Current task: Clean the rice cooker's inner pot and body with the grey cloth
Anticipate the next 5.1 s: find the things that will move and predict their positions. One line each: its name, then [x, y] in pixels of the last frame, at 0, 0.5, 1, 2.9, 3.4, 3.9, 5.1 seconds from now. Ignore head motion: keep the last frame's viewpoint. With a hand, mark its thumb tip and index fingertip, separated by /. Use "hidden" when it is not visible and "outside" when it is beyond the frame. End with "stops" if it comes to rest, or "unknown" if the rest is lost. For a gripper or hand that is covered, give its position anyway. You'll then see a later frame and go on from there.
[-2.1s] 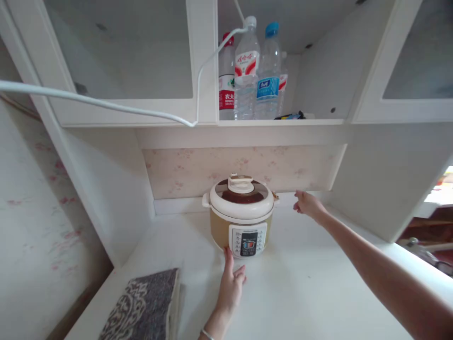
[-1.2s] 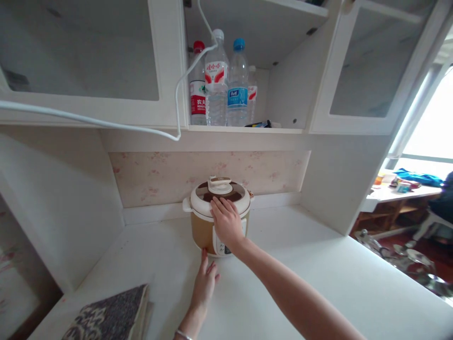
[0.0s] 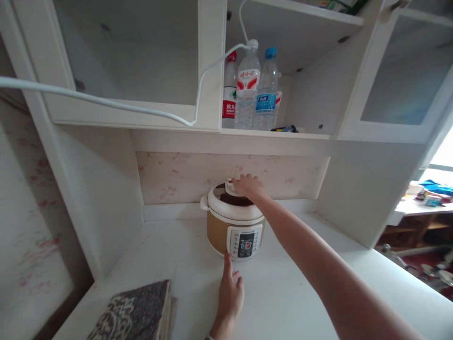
white and brown rice cooker lid: [237, 197] [236, 200] [235, 200] [304, 210] [299, 222] [293, 227] [305, 230]
left hand: [239, 278]/[225, 254] [240, 279]/[225, 254] [239, 282]/[227, 256] [241, 278]/[228, 255] [241, 280]/[228, 256] [241, 279]/[228, 255] [211, 224]/[213, 222]
right hand: [233, 177]/[240, 177] [224, 182]/[231, 181] [224, 181]/[232, 182] [304, 212]/[307, 211] [301, 226]/[301, 225] [296, 239]/[295, 235] [292, 284]/[288, 272]

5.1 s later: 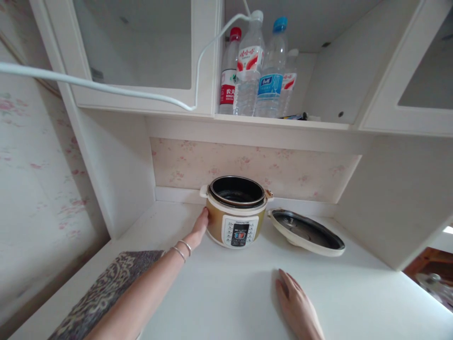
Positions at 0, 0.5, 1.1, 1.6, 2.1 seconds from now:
gold inner pot with black lining: [237, 192] [237, 192] [248, 193] [249, 193] [249, 185]
left hand: [206, 209]/[210, 208] [217, 210]/[218, 208] [230, 186]/[223, 196] [230, 190]/[228, 189] [227, 172]/[225, 173]

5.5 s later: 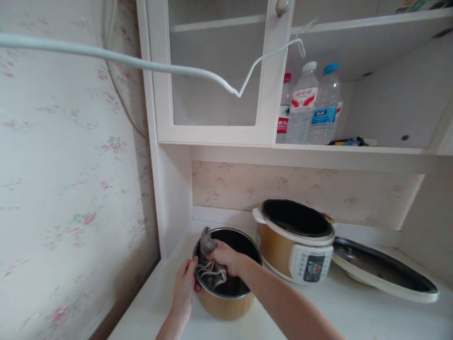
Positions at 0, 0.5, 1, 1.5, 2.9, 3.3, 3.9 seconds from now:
gold inner pot with black lining: [227, 276] [225, 274] [226, 272] [225, 272] [224, 278] [217, 251] [237, 260]
grey patterned cloth: [210, 262] [210, 258] [232, 275] [218, 269] [236, 250] [313, 307] [323, 320]
left hand: [199, 258]/[197, 270] [201, 258]/[196, 270] [200, 258]/[198, 270] [200, 257]/[198, 271] [200, 257]/[200, 271] [196, 240]/[194, 250] outside/[296, 288]
right hand: [207, 259]/[202, 252] [217, 270]/[218, 272] [216, 272]/[217, 266] [218, 273]/[212, 261] [242, 233]/[240, 226] [338, 288]/[308, 289] [352, 305]/[312, 292]

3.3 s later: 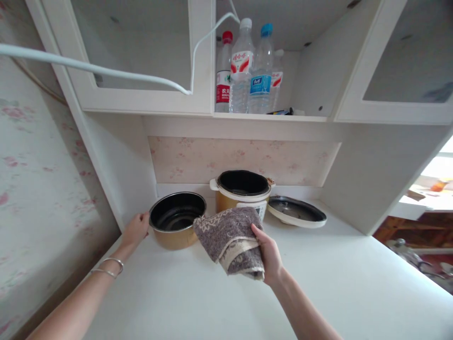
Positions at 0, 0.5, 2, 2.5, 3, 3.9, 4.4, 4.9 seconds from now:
gold inner pot with black lining: [178, 220] [190, 222] stops
grey patterned cloth: [232, 241] [238, 248] [249, 188] [245, 186] [251, 186] [243, 189] [252, 185] [246, 189]
left hand: [149, 212]/[148, 220] [233, 271]/[227, 232] [242, 190]/[246, 191] [244, 185]/[248, 188] [251, 192]/[251, 191] [244, 190]/[247, 189] [250, 186]/[251, 187] [250, 190]/[254, 187]
right hand: [253, 226]/[235, 231] [259, 235]/[237, 232] [248, 256]/[245, 259] [247, 248]/[245, 254] [250, 242]/[248, 248] stops

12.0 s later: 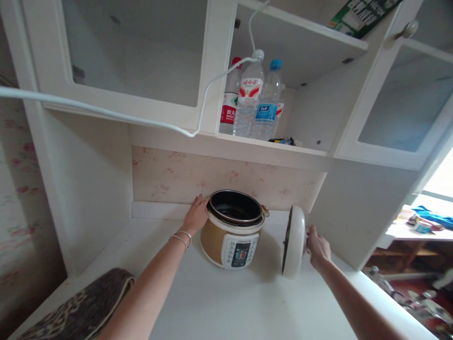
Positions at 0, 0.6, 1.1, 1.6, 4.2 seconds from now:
white and brown rice cooker lid: [294, 242] [248, 204] [234, 206] stops
right hand: [311, 227]/[304, 234] [245, 174]/[248, 182] [225, 182]/[230, 186] [224, 183]/[229, 186] [226, 187]/[228, 190]

